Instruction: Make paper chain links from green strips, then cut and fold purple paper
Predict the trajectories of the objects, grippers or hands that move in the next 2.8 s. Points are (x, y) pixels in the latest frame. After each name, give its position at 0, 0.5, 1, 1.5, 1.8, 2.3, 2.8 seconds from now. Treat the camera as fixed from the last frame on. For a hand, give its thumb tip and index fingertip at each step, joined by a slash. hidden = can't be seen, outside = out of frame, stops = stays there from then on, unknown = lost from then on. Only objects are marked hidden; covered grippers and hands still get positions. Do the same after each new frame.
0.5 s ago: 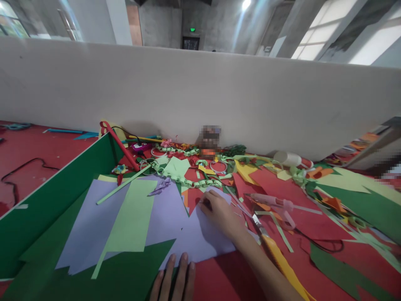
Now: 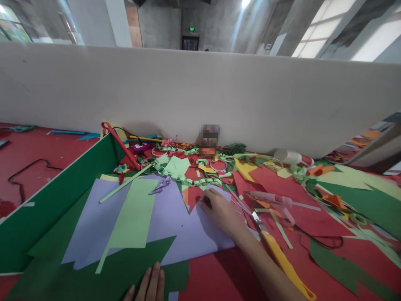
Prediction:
small notched purple paper sheet: (199, 232) (201, 230) (208, 228) stops
right hand: (203, 201)/(201, 202) (203, 201)/(201, 202) (205, 202)/(203, 202) (206, 212)/(200, 209) (207, 217)/(199, 206) stops

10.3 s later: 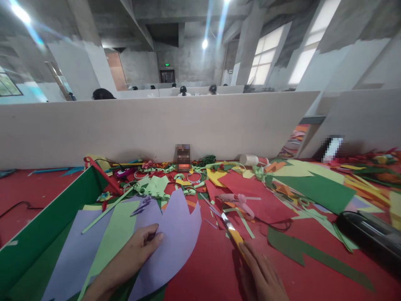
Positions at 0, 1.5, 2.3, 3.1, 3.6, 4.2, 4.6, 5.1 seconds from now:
small notched purple paper sheet: (170, 242) (180, 258) (178, 257) (175, 253) (158, 250) (156, 246) (170, 248) (180, 250)
left hand: (166, 232)/(155, 245) (181, 278)/(178, 256) (176, 279)/(178, 257) (178, 281)/(178, 245) (141, 230)/(146, 230) (136, 226)/(136, 228) (174, 272)/(179, 249) (176, 270)/(182, 246)
right hand: (243, 267)/(239, 245) (251, 270)/(239, 248) (212, 265)/(199, 253) (209, 259)/(197, 244) (196, 281)/(183, 269) (196, 283)/(183, 268) unknown

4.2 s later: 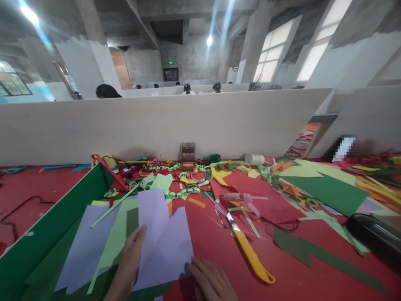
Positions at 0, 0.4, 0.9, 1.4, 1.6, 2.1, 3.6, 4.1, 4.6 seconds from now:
small notched purple paper sheet: (162, 242) (175, 245) (185, 247) (190, 244) (192, 244) (144, 207) (128, 197) stops
large purple paper sheet: (73, 249) (73, 249) (73, 249) (73, 249) (73, 249) (73, 249) (185, 237) (182, 238) (179, 239)
left hand: (142, 222)/(142, 224) (180, 268)/(185, 246) (181, 266)/(187, 243) (175, 245)/(167, 224) (167, 242)/(167, 230) (155, 241)/(160, 227) (201, 273)/(217, 271) unknown

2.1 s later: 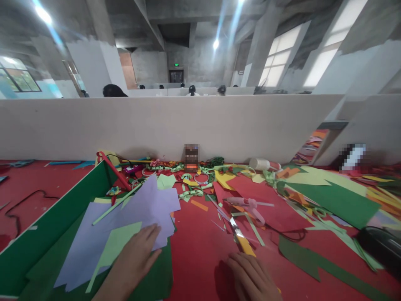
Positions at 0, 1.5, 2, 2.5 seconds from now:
small notched purple paper sheet: (145, 207) (131, 197) stops
large purple paper sheet: (75, 246) (186, 241) (183, 242) (180, 243)
left hand: (156, 243)/(161, 229) (202, 279)/(219, 278) unknown
right hand: (236, 276)/(225, 262) (226, 286)/(216, 259) unknown

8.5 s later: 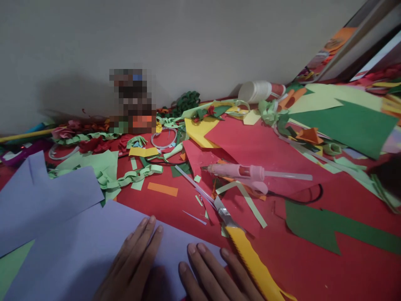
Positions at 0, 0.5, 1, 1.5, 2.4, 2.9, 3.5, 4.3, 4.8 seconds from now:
large purple paper sheet: (141, 255) (137, 248) (135, 262) (114, 292) (127, 274) (130, 277) (109, 292) (131, 257) outside
yellow utility knife: (249, 258) (249, 258) (249, 258) (249, 258) (249, 258) (249, 258) (249, 258) (245, 245) (286, 261)
left hand: (147, 261)/(165, 233) (159, 262)/(173, 234) (160, 262)/(174, 232) (144, 266)/(151, 234) (141, 265)/(151, 233) outside outside (172, 284)/(173, 260) outside

